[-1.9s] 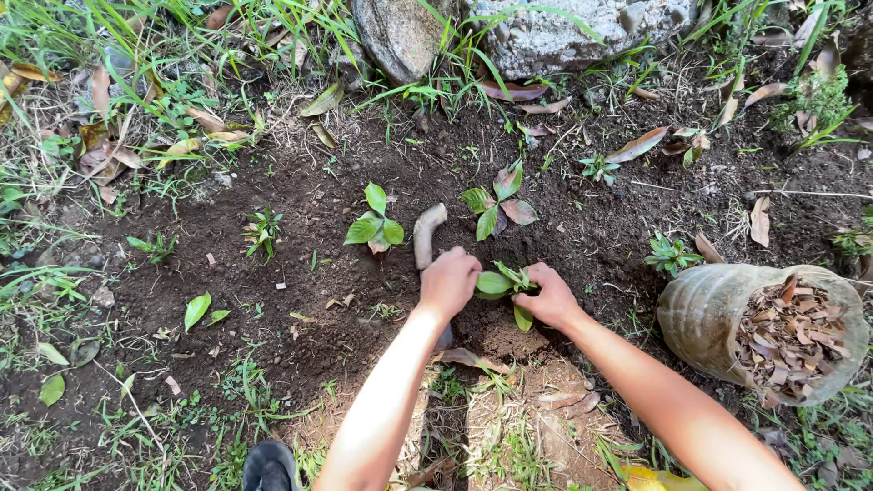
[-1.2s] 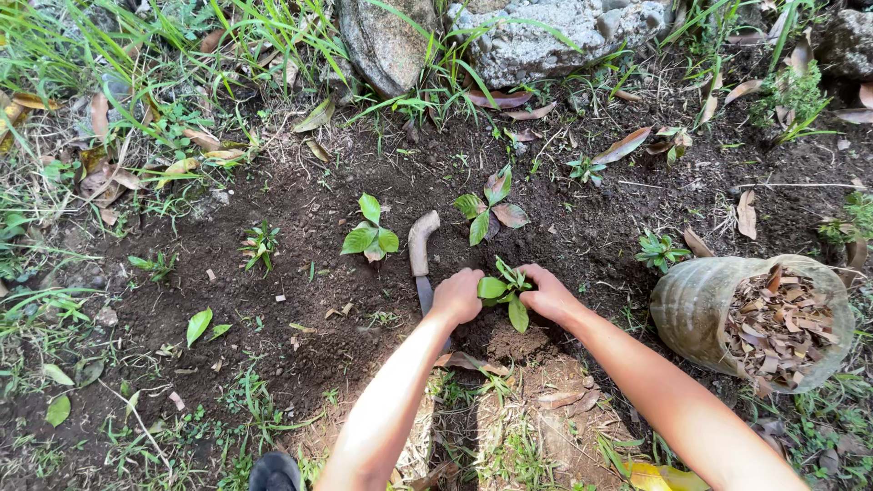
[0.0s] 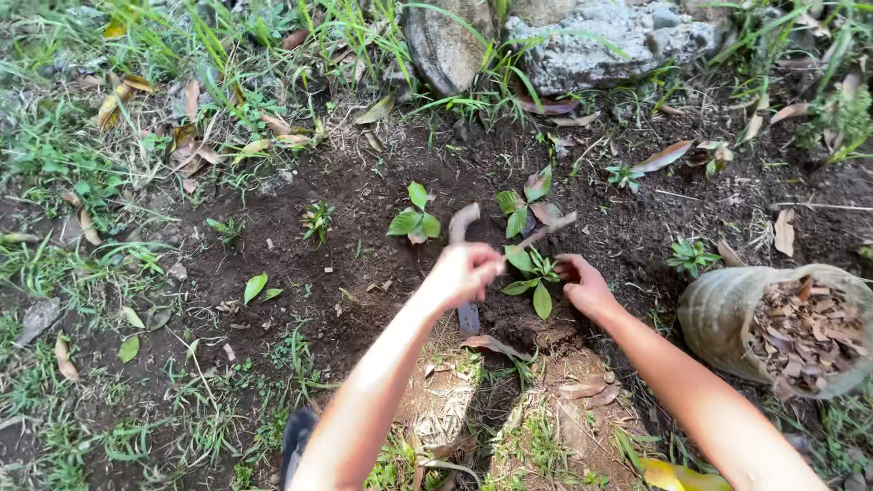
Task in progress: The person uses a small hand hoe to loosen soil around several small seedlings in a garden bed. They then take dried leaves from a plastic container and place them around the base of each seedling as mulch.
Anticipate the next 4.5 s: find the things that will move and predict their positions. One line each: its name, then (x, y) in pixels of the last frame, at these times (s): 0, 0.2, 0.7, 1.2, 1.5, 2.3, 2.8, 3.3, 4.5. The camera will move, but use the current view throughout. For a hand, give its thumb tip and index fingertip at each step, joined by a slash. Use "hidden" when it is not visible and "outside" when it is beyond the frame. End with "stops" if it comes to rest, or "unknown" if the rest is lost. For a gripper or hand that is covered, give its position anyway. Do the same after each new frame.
wooden-handled garden knife: (460, 259) (460, 259) (459, 273) (440, 258) (430, 267) (490, 277) (489, 253) (523, 243) (722, 258)
short brown stick: (537, 237) (568, 305) outside stops
left hand: (501, 267)/(502, 268) (557, 335)/(555, 325) (474, 248)/(443, 237) (451, 231)/(440, 225) (421, 237)/(410, 234) (505, 265)/(497, 260) (507, 250)/(499, 243) (545, 245)/(540, 236) (757, 267)/(739, 262)
right hand: (569, 287)/(558, 260) (600, 268)/(589, 248) (557, 316)/(545, 297) (564, 321)/(537, 298) (556, 314)/(541, 292) (562, 322)/(543, 310) (567, 332)/(556, 327) (623, 330)/(611, 326) (830, 346)/(813, 320)

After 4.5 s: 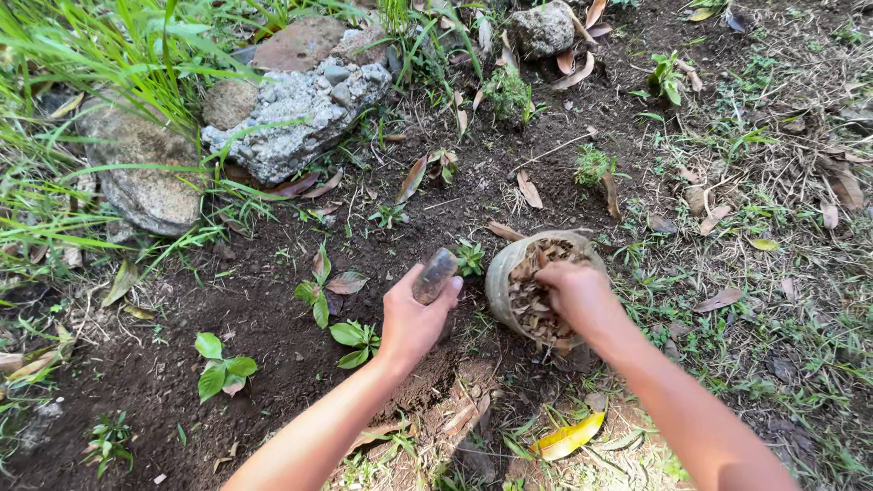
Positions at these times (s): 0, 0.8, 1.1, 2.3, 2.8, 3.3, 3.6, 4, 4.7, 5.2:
wooden-handled garden knife: (434, 286) (283, 316) (278, 342) (244, 349) (242, 338) (237, 354) (244, 351) (180, 367) (235, 360) (229, 346)
handful of dried leaves: (540, 277) (387, 312) (364, 313) (366, 334) hidden hidden hidden hidden hidden hidden
left hand: (458, 282)/(450, 280) (304, 302)/(300, 296) (302, 330)/(300, 325) (267, 341)/(265, 338) (254, 319)/(255, 318) (240, 331)/(242, 329) (250, 327)/(248, 327) (161, 327)/(149, 329) (230, 327)/(221, 328) (211, 314)/(199, 318)
right hand: (556, 289)/(538, 275) (406, 302)/(400, 294) (381, 308)/(378, 300) (362, 309)/(361, 301) (372, 338)/(372, 328) (381, 364)/(379, 355) (379, 352)/(359, 335) (383, 358)/(360, 351) (374, 353)/(355, 336) (373, 355)/(360, 348)

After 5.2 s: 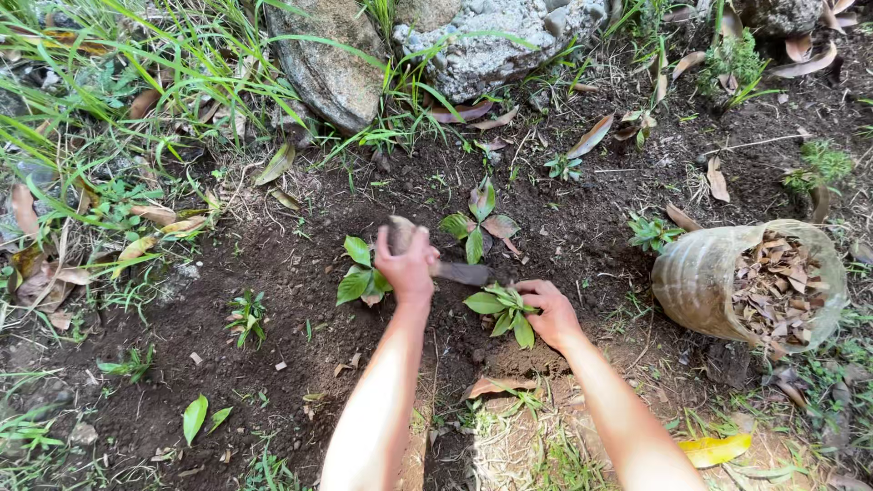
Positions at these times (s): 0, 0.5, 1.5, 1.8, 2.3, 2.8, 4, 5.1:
wooden-handled garden knife: (428, 261) (451, 255) (445, 252) (454, 260) (425, 278) (526, 278) (425, 288) (403, 280)
left hand: (421, 224)/(408, 225) (464, 238)/(452, 233) (459, 231)/(448, 226) (468, 240)/(457, 236) (423, 232)/(411, 239) (553, 269)/(537, 259) (429, 237)/(413, 238) (406, 227)/(380, 221)
right hand: (525, 314)/(515, 303) (534, 316)/(522, 300) (515, 298)/(510, 289) (531, 285)/(525, 275) (560, 375)/(586, 307) (556, 326)/(543, 290) (538, 359)/(548, 336) (527, 325)/(519, 306)

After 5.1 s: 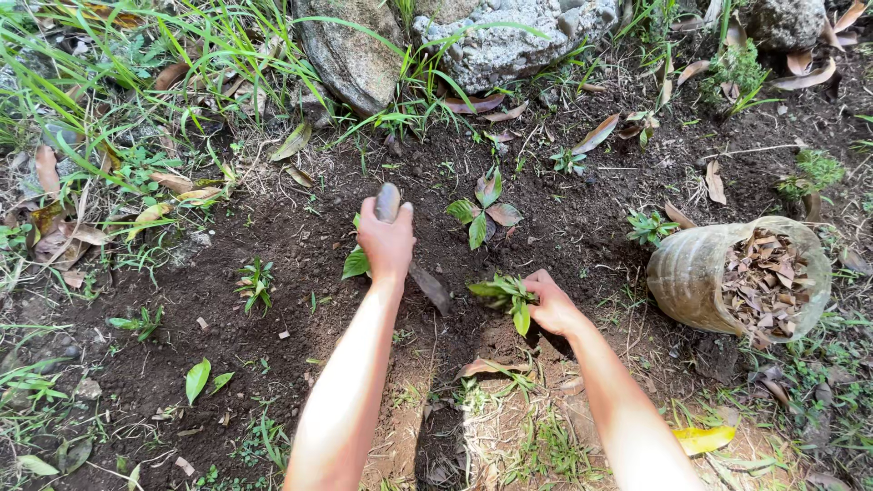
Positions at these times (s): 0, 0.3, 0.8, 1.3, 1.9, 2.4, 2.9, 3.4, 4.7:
wooden-handled garden knife: (402, 255) (406, 256) (430, 252) (447, 246) (475, 248) (482, 255) (467, 266) (476, 255) (412, 270)
left hand: (407, 204)/(382, 197) (407, 204)/(392, 204) (429, 203)/(413, 206) (456, 208)/(439, 204) (493, 232)/(482, 220) (505, 246)/(494, 233) (485, 257)/(474, 249) (492, 244)/(481, 237) (413, 229)/(393, 213)
right hand: (519, 309)/(512, 291) (517, 313)/(510, 294) (513, 311)/(508, 293) (515, 310)/(509, 293) (516, 311)/(508, 294) (526, 307)/(514, 290) (521, 281)/(508, 267) (522, 272)/(527, 261) (509, 331)/(514, 322)

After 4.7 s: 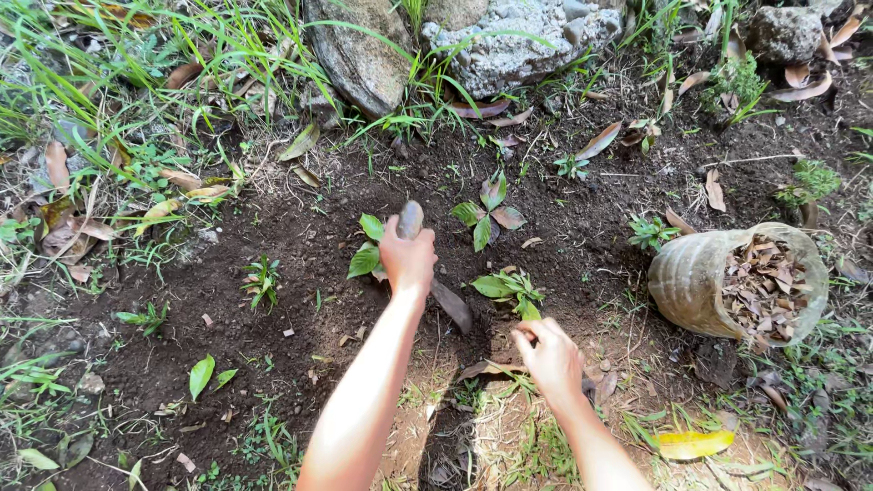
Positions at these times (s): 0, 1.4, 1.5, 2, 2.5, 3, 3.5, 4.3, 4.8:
wooden-handled garden knife: (424, 270) (487, 258) (475, 253) (470, 247) (442, 233) (487, 252) (433, 251) (491, 254) (485, 239)
left hand: (426, 230)/(407, 214) (502, 244)/(498, 228) (488, 241)/(485, 228) (482, 235)/(474, 228) (451, 219)/(445, 216) (492, 253)/(493, 236) (448, 236)/(440, 234) (505, 242)/(494, 239) (499, 233)/(491, 227)
right hand: (518, 333)/(523, 324) (509, 306)/(511, 273) (516, 306)/(510, 288) (515, 305)/(513, 287) (517, 305)/(513, 289) (501, 276)/(504, 268) (513, 268)/(516, 259) (577, 302)/(574, 278) (573, 297)/(566, 254)

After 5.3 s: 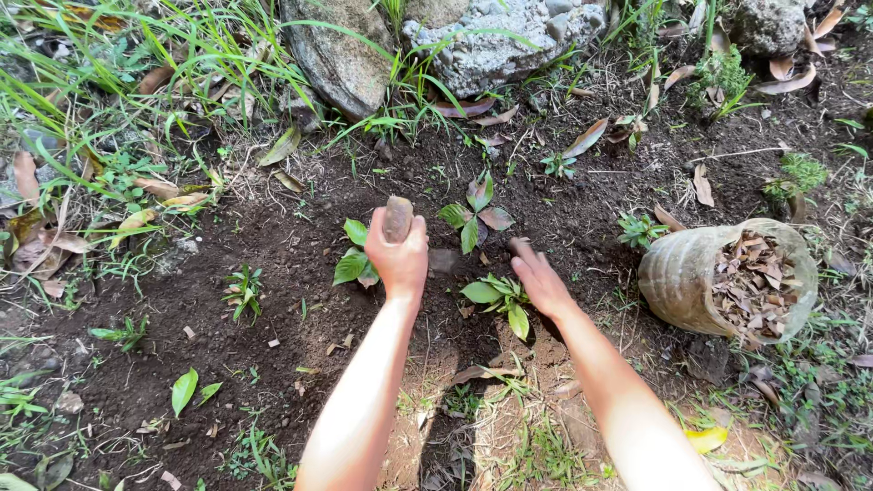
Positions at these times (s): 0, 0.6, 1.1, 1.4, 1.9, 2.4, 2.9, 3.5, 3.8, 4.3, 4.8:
wooden-handled garden knife: (411, 241) (459, 250) (376, 267) (434, 251) (434, 248) (421, 262) (434, 253) (396, 258) (384, 264) (400, 261) (401, 259)
left hand: (420, 218)/(411, 218) (469, 235)/(462, 227) (365, 228)/(339, 221) (441, 223)/(427, 217) (436, 224)/(427, 220) (429, 243)/(419, 236) (442, 247)/(430, 235) (406, 244)/(395, 241) (395, 248)/(384, 247) (408, 248)/(398, 247) (410, 249)/(400, 245)
right hand: (517, 262)/(514, 239) (497, 267)/(484, 274) (495, 269)/(479, 279) (495, 270)/(482, 274) (499, 273)/(483, 272) (496, 264)/(486, 263) (456, 287)/(456, 270) (461, 282)/(468, 278) (461, 265)/(465, 263) (453, 295)/(459, 287) (448, 282)/(455, 278)

